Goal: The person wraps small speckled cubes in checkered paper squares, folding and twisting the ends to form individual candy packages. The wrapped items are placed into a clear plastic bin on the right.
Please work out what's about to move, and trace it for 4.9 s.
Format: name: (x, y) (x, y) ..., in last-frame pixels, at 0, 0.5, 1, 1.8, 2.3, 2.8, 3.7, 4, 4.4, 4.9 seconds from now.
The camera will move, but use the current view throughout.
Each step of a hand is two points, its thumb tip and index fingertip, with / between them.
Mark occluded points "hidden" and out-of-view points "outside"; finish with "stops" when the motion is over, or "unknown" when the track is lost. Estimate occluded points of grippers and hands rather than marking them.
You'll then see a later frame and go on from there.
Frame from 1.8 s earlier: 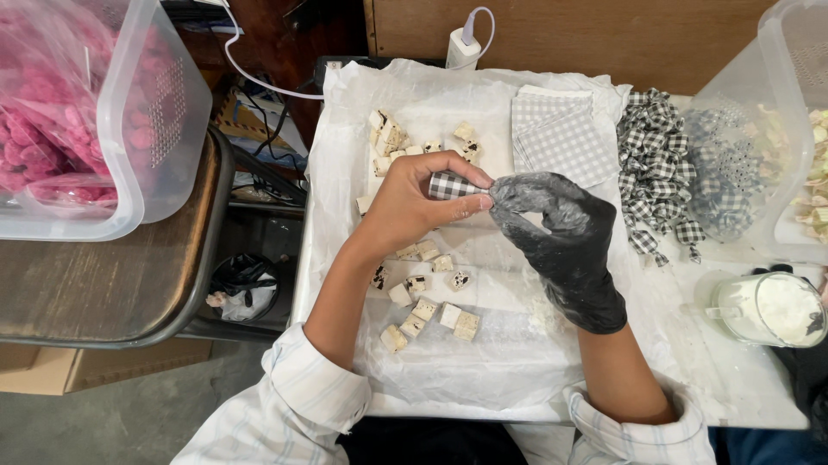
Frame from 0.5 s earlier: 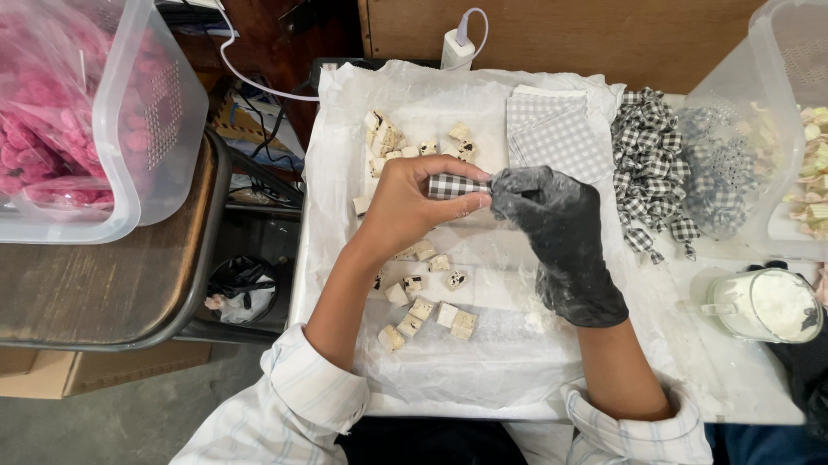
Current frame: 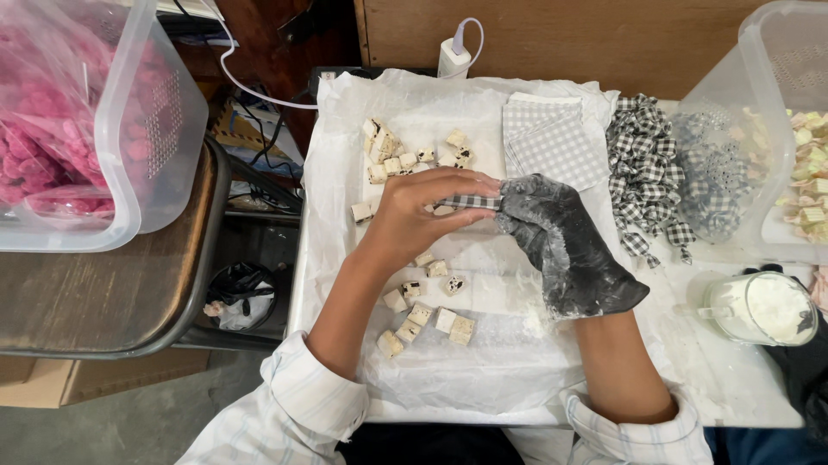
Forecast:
cube candy in black-and-white checkered wrapper: (476, 201) (471, 198) (463, 190) (472, 192) (468, 191) (466, 192) (466, 190) (464, 190) (464, 194) (464, 199)
left hand: (491, 218)/(497, 193) (488, 213)/(491, 190) (489, 208)/(486, 180) (491, 215)/(490, 182) (493, 203)/(488, 179) (486, 212)/(481, 178) (490, 212)/(485, 178) (486, 208)/(483, 179) (487, 210)/(487, 183) (487, 218)/(489, 192)
right hand: (508, 210)/(507, 198) (516, 209)/(518, 193) (494, 199)/(513, 184) (511, 200)/(533, 172) (493, 198)/(517, 181) (494, 201)/(535, 148) (489, 204)/(542, 143) (485, 202)/(505, 169) (486, 210)/(499, 194) (494, 210)/(498, 208)

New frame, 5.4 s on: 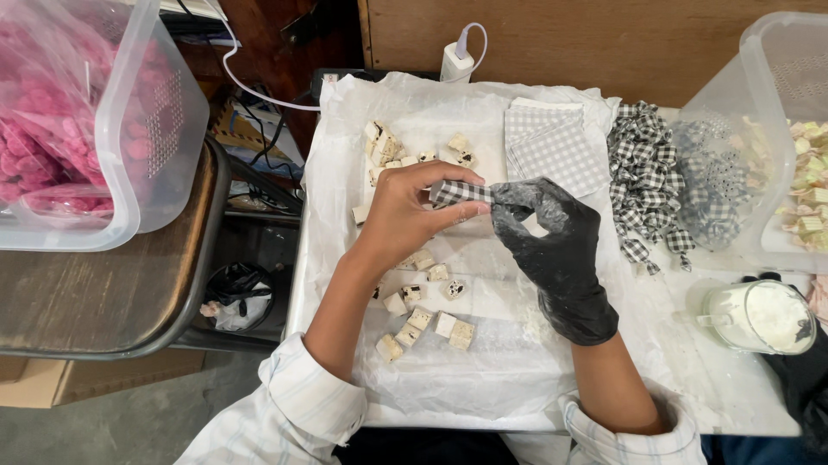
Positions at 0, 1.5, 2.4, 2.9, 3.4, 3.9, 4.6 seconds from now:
cube candy in black-and-white checkered wrapper: (463, 192) (491, 184) (488, 197) (483, 194) (483, 196) (487, 201) (487, 193)
left hand: (482, 211)/(480, 182) (490, 201)/(491, 166) (501, 212)/(502, 181) (497, 209)/(497, 187) (498, 210)/(496, 188) (497, 213)/(502, 192) (499, 211)/(496, 181)
right hand: (488, 202)/(500, 193) (499, 209)/(541, 177) (510, 205)/(524, 192) (499, 209)/(524, 186) (501, 211)/(525, 188) (514, 211)/(524, 195) (535, 207)/(533, 192)

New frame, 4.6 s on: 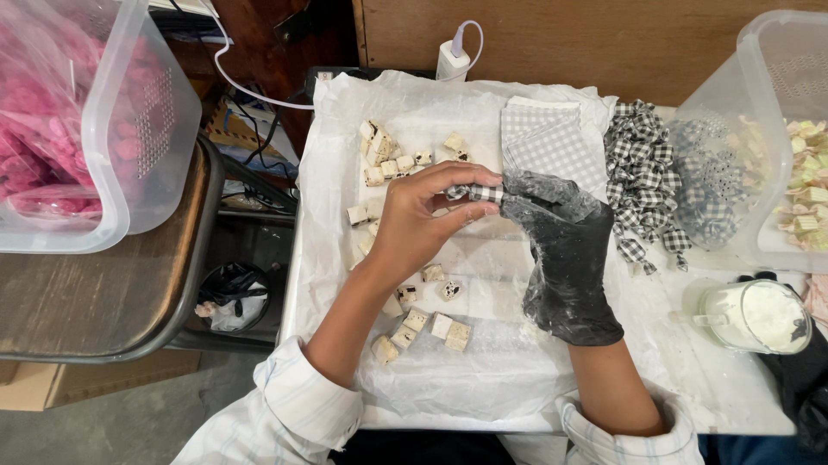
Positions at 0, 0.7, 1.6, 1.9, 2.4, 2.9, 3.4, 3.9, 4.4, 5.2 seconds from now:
right hand: (533, 206)/(531, 191) (507, 207)/(534, 164) (505, 207)/(537, 178) (508, 202)/(546, 169) (507, 209)/(546, 170) (502, 202)/(541, 173) (493, 198)/(516, 186) (487, 194)/(527, 184) (498, 204)/(530, 193) (500, 206)/(529, 180)

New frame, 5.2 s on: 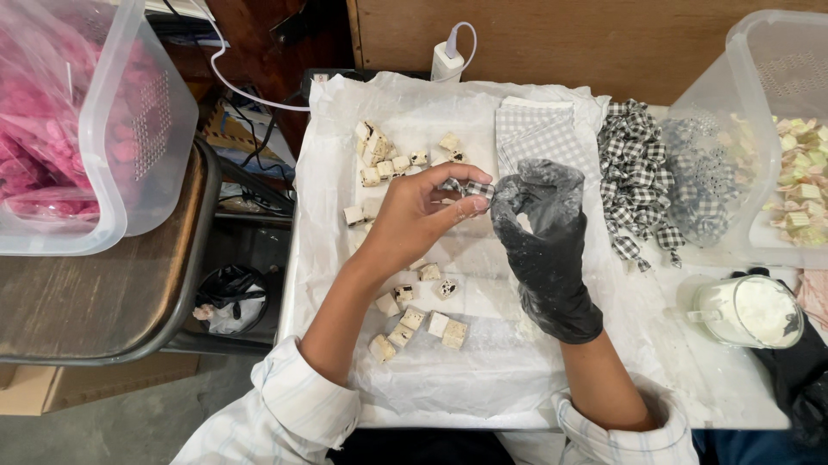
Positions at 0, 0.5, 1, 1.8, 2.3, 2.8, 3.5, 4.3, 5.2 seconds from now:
cube candy in black-and-white checkered wrapper: (475, 190) (474, 197) (477, 192) (492, 201) (489, 196) (483, 194) (488, 186) (485, 202) (495, 203)
left hand: (486, 207)/(487, 179) (486, 203)/(492, 186) (492, 206)/(492, 174) (495, 218)/(499, 181) (489, 211)/(483, 163) (491, 215)/(487, 162) (483, 198)/(497, 162) (489, 217)/(495, 186) (495, 222)/(499, 178)
right hand: (496, 206)/(525, 181) (485, 195)/(510, 187) (491, 200)/(524, 181) (506, 215)/(545, 188) (494, 221)/(512, 200) (499, 225)/(511, 219) (513, 240)/(523, 234) (502, 212)/(518, 198) (516, 208)/(533, 197)

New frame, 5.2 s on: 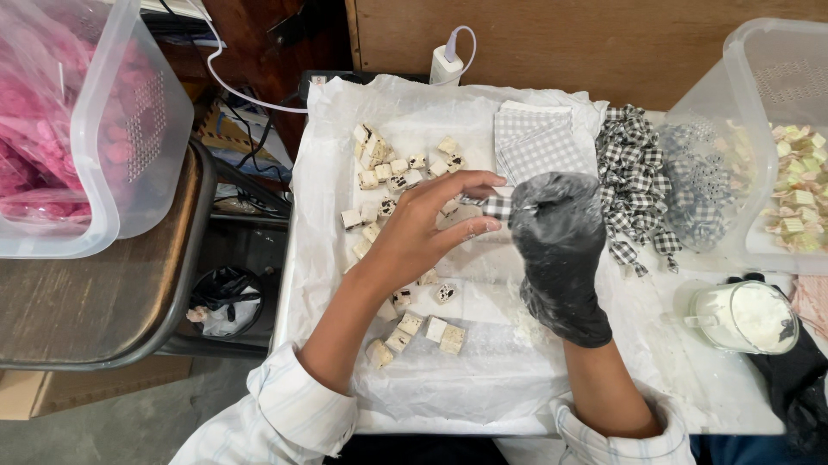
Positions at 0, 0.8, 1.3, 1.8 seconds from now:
cube candy in black-and-white checkered wrapper: (497, 207) (496, 204) (500, 203) (516, 206)
left hand: (499, 226)/(503, 181) (477, 196)/(481, 189) (477, 195)/(482, 193) (486, 210)/(493, 201)
right hand: (517, 211)/(534, 200) (526, 197)/(543, 182) (530, 209)/(548, 192) (542, 218)/(576, 194)

